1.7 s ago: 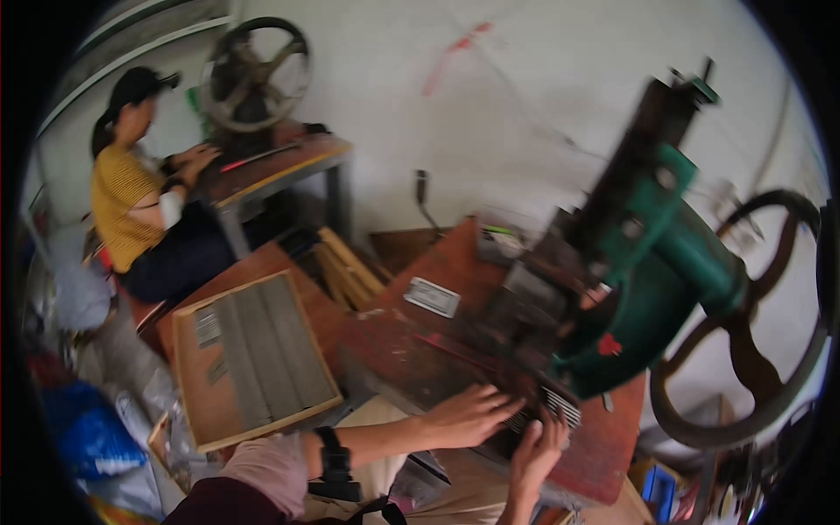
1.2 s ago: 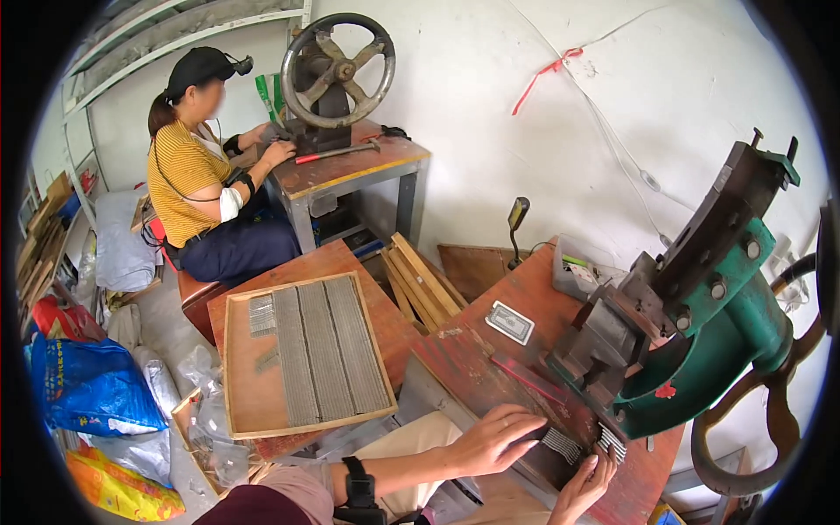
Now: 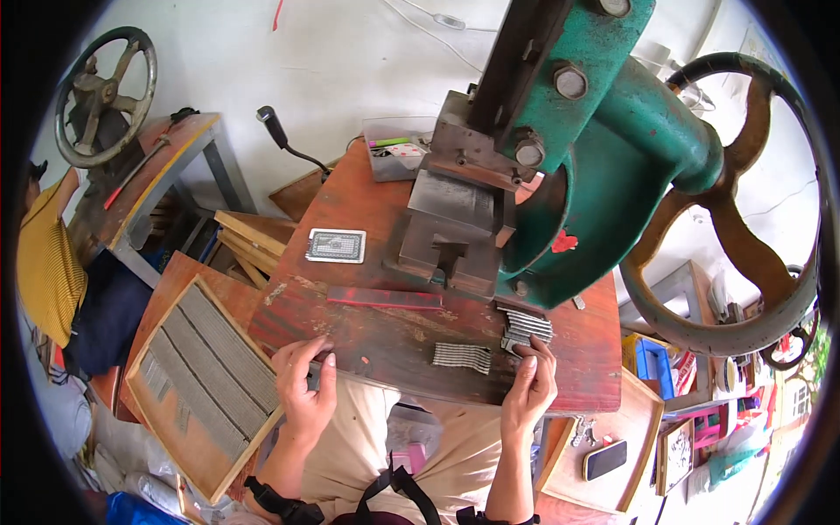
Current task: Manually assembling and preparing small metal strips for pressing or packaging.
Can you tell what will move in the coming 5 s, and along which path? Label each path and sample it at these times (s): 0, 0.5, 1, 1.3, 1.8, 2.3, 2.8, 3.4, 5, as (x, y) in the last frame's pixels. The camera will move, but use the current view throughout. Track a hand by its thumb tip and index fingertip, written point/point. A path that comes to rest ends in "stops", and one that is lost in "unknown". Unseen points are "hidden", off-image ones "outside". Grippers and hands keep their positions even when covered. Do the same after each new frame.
roll of masking tape: hidden hidden hidden hidden (63, 283) (63, 283) (152, 352) (266, 411) outside
left hand: (328, 358)/(321, 340) (428, 366)/(430, 336) (431, 382)/(460, 360) (443, 376)/(464, 355) (438, 378)/(451, 353) (178, 355)/(155, 368) (215, 345)/(220, 339) (257, 380)/(284, 363) (353, 421)/(381, 435)
right hand: (533, 355)/(520, 350) (479, 375)/(500, 338) (472, 374)/(491, 335) (470, 371)/(485, 333) (485, 369)/(498, 337) (485, 361)/(501, 329) (523, 368)/(541, 344) (382, 430)/(385, 414) (431, 465)/(416, 439)

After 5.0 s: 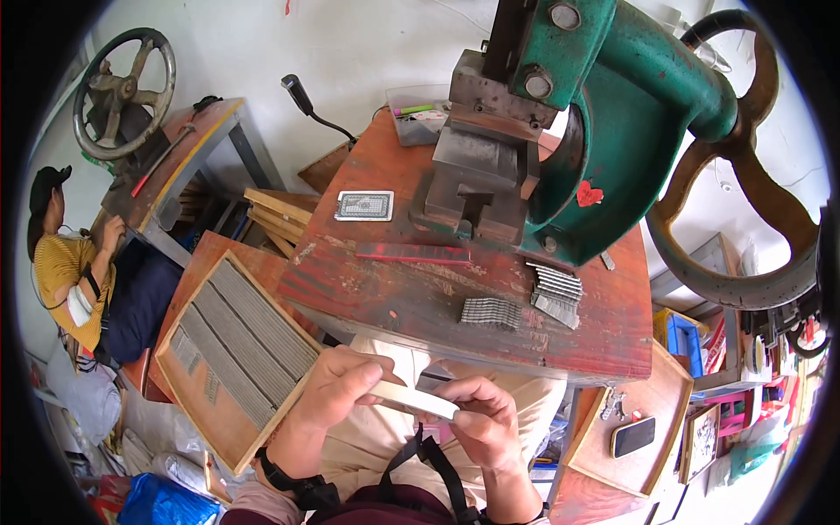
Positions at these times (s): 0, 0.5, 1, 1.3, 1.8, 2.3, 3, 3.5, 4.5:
roll of masking tape: (412, 399) (364, 413) (337, 367) (349, 337) (372, 334) (479, 369) (531, 376) (613, 404) (603, 339)
left hand: (374, 369)/(403, 387) (394, 382)/(429, 368) (435, 401)/(457, 355) (437, 405)/(456, 367) (448, 412)/(457, 356) (465, 398)/(473, 359) (483, 401)/(501, 369) (498, 409)/(505, 364) (497, 397)/(500, 335)
right hand: (453, 421)/(439, 392) (505, 399)/(487, 384) (508, 402)/(518, 393) (514, 405)/(515, 360) (482, 400)/(479, 364) (558, 395)/(528, 388) (545, 398)/(545, 349) (506, 411)/(519, 384) (536, 387)/(540, 362)

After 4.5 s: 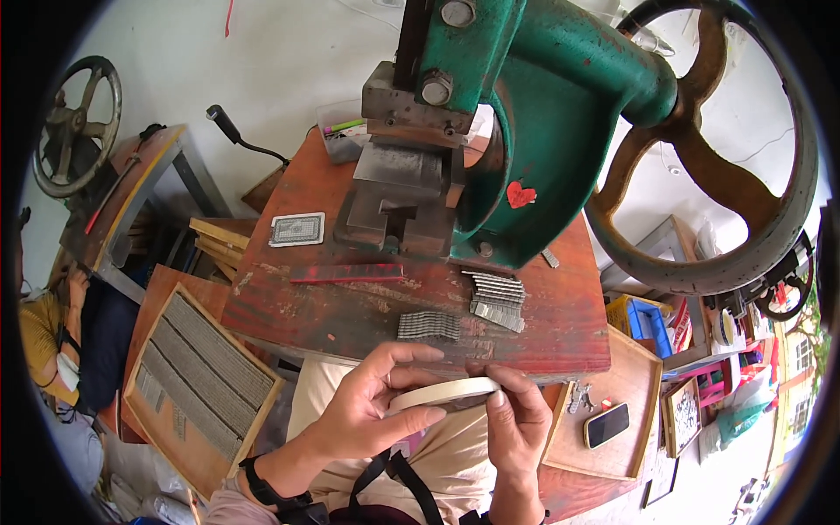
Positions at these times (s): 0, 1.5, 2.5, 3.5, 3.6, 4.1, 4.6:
roll of masking tape: (444, 395) (437, 384) (424, 378) (446, 402) (443, 407) (448, 413) (463, 413)
left hand: (440, 413)/(437, 350) (437, 434)/(446, 369) (438, 432)/(436, 359) (430, 412)/(439, 348) (434, 418)/(444, 352) (428, 423)/(443, 357) (442, 435)/(457, 394)
right hand: (484, 398)/(485, 372) (476, 395)/(484, 376) (477, 388)/(476, 364) (479, 391)/(462, 378) (464, 402)/(454, 384) (487, 425)/(469, 400) (525, 410)/(493, 404)

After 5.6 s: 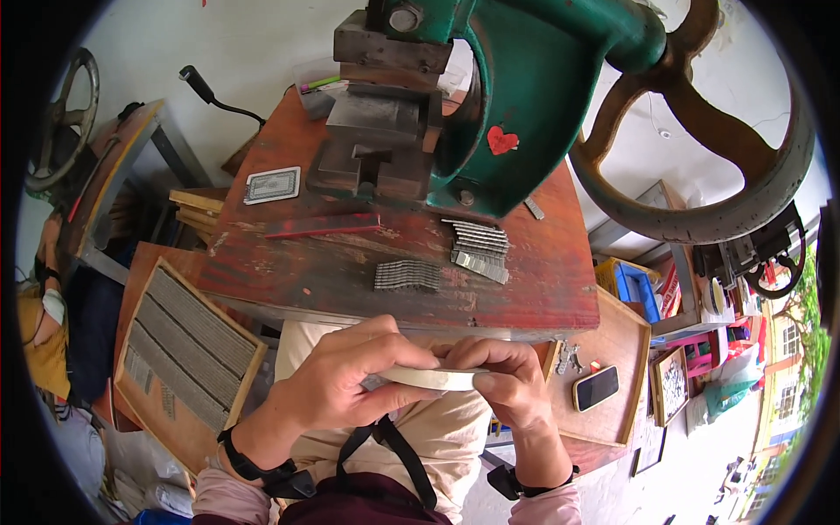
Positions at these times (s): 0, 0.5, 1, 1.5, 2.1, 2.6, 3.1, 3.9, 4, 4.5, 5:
roll of masking tape: (433, 377) (430, 377) (421, 368) (429, 369) (431, 331) (425, 318) (419, 312) (428, 331) (444, 355) (434, 330) (411, 313)
strip of masking tape: hidden hidden hidden hidden hidden hidden hidden hidden hidden (501, 367) (483, 363)
left hand: (427, 396)/(434, 364) (427, 399)/(434, 368) (419, 382)/(433, 358) (425, 386)/(440, 364) (444, 375)/(457, 358) (444, 369)/(454, 356) (442, 359)/(453, 344) (447, 359)/(447, 340) (451, 374)/(445, 346) (441, 384)/(444, 354) (428, 357)/(422, 327)
right hand: (474, 385)/(451, 373) (453, 387)/(438, 373) (446, 377)/(431, 361) (448, 376)/(439, 366) (457, 375)/(481, 360) (455, 365)/(471, 359) (461, 351)/(474, 344) (457, 352)/(473, 346) (474, 350)/(490, 343) (519, 374)/(534, 371) (519, 379)/(533, 372)

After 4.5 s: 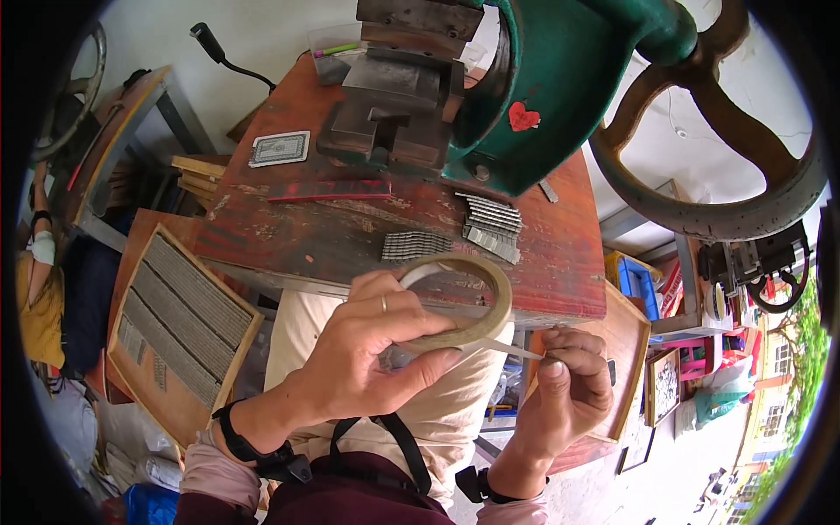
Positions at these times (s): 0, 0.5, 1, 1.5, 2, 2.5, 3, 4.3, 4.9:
roll of masking tape: (449, 304) (428, 284) (399, 271) (306, 225) (265, 205) stops
strip of masking tape: (513, 349) (494, 344) (457, 343) (576, 388) (486, 243) (409, 240) (382, 227) (428, 69) (426, 71)
left hand: (449, 364)/(455, 332) (437, 335)/(433, 302) (414, 325)/(418, 302) (310, 271)/(307, 247) (331, 257)/(311, 213) (383, 224)/(399, 225) (352, 185)/(372, 198) (409, 119)/(406, 88) (407, 122)/(409, 86)
right hand: (532, 358)/(547, 356) (532, 363)/(546, 357) (494, 382)/(511, 378) (616, 401)/(604, 379) (553, 270)/(542, 264) (474, 274)/(462, 259) (437, 281)/(455, 237) (445, 101)/(448, 87) (435, 106)/(437, 92)

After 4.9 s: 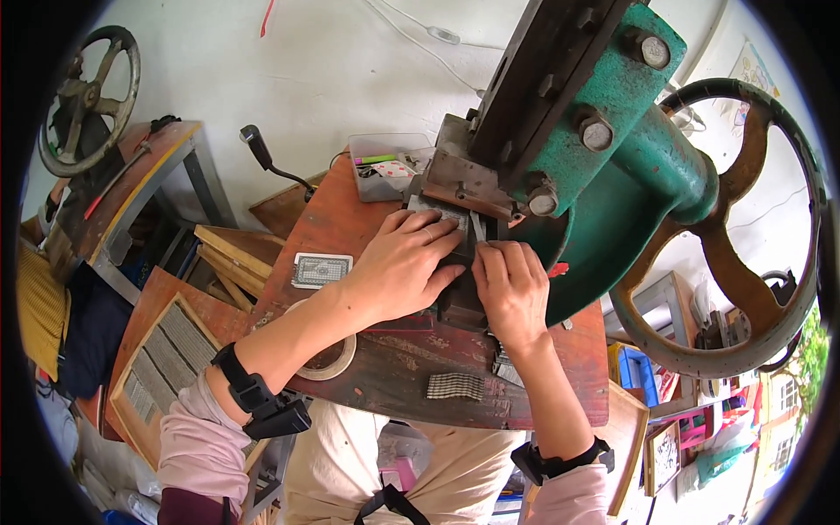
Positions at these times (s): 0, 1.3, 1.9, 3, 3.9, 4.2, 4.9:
roll of masking tape: (319, 343) (319, 343) (319, 343) (319, 343) (328, 342) (403, 403) (448, 406)
left hand: (454, 272)/(457, 233) (441, 281)/(471, 223) (439, 281)/(470, 226) (461, 264)/(466, 232) (334, 383)/(332, 363) (404, 458)/(399, 434) (447, 455)/(454, 437)
right hand: (481, 259)/(485, 248) (477, 267)/(479, 255) (479, 268)/(475, 256) (510, 343)/(516, 324) (454, 426)/(466, 406) (423, 455)/(444, 439) (472, 445)/(489, 438)

